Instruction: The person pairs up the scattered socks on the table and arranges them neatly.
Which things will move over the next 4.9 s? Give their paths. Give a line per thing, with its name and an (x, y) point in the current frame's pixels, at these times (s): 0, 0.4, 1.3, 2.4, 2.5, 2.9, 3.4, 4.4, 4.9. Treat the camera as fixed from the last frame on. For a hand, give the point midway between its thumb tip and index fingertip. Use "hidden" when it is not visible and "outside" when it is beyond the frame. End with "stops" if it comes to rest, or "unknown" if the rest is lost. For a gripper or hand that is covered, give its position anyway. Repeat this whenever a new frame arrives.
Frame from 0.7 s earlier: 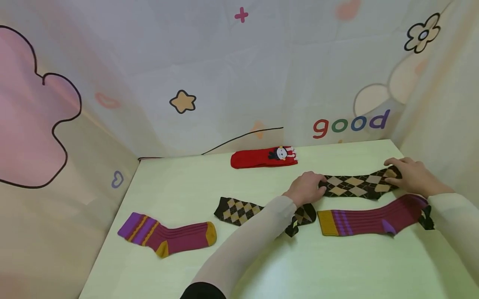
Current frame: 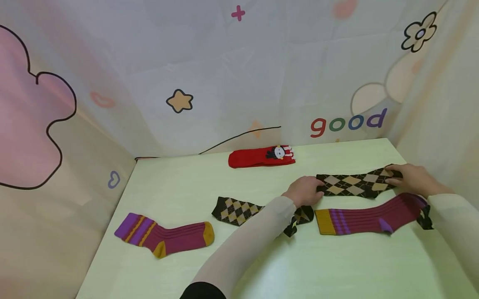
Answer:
left hand: (321, 186) (320, 186) (319, 185) (320, 184) (320, 184) (321, 183) (321, 181) (318, 178) (318, 176)
right hand: (380, 173) (380, 174) (381, 174) (386, 168) (386, 168) (386, 167) (385, 167) (387, 162) (385, 160)

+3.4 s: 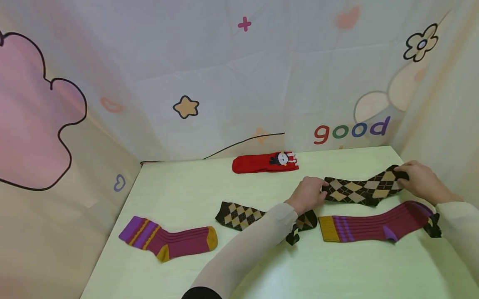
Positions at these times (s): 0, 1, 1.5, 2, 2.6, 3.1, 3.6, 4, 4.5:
brown argyle sock: (364, 191) (363, 188) (362, 187) (361, 188) (357, 187) (353, 187) (348, 186) (341, 187) (332, 188)
left hand: (324, 186) (321, 184) (321, 182) (319, 181) (314, 180) (310, 180) (305, 180) (299, 180) (288, 180)
right hand: (389, 173) (390, 169) (388, 166) (388, 168) (385, 167) (380, 166) (376, 166) (370, 166) (361, 169)

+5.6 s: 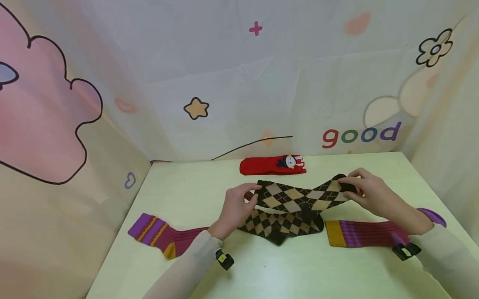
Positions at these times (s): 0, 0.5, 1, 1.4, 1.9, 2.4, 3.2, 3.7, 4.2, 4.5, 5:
brown argyle sock: (303, 199) (284, 207) (276, 215) (275, 217) (275, 222) stops
left hand: (261, 188) (243, 194) (235, 199) (234, 201) (237, 206) (237, 208) stops
right hand: (338, 187) (319, 196) (309, 202) (309, 204) (308, 209) stops

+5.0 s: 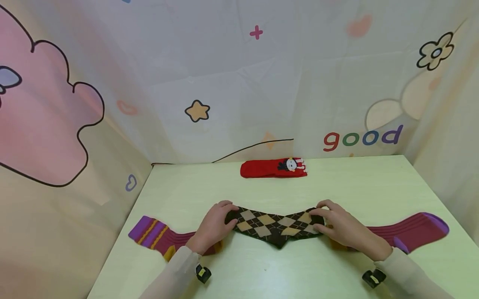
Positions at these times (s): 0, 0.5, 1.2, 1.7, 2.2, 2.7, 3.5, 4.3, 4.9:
brown argyle sock: (276, 227) (276, 227) (276, 227) (276, 227) (275, 227) (276, 227) (275, 227) (275, 220) (274, 212)
left hand: (241, 210) (249, 213) (263, 223) (266, 228) (265, 233) (264, 233) (264, 233) (264, 224) (264, 215)
right hand: (308, 216) (304, 214) (291, 223) (287, 228) (287, 234) (287, 233) (288, 234) (287, 225) (288, 217)

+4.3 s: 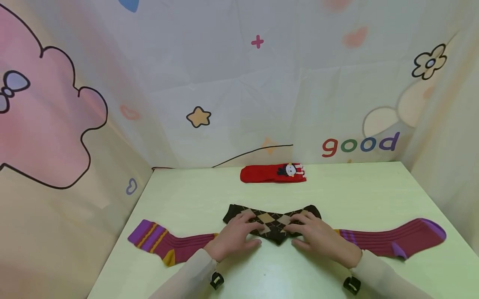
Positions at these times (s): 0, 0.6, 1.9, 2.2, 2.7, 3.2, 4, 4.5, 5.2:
brown argyle sock: (275, 224) (274, 216) (274, 197) (274, 194) (273, 192) stops
left hand: (263, 229) (263, 219) (264, 199) (264, 196) (264, 194) (264, 194) (264, 194) (262, 192) (257, 193)
right hand: (287, 229) (287, 221) (287, 199) (287, 196) (287, 193) (287, 193) (287, 193) (285, 192) (281, 193)

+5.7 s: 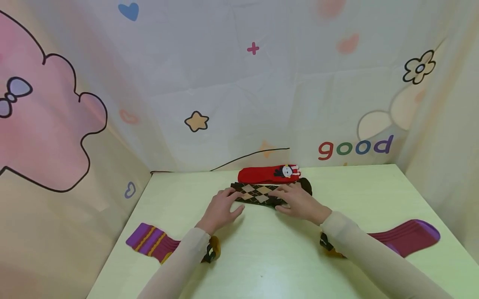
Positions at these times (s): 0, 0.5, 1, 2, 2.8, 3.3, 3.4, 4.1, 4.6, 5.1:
magenta sock with purple cuff and yellow toe: (168, 247) (168, 247) (168, 247) (168, 247) (168, 247) (168, 247) (168, 247) (176, 245) stops
left hand: (246, 197) (236, 200) (221, 203) (185, 210) (165, 219) (161, 224) stops
right hand: (273, 198) (267, 201) (258, 204) (237, 216) (220, 226) (211, 234) (210, 235) (208, 242) stops

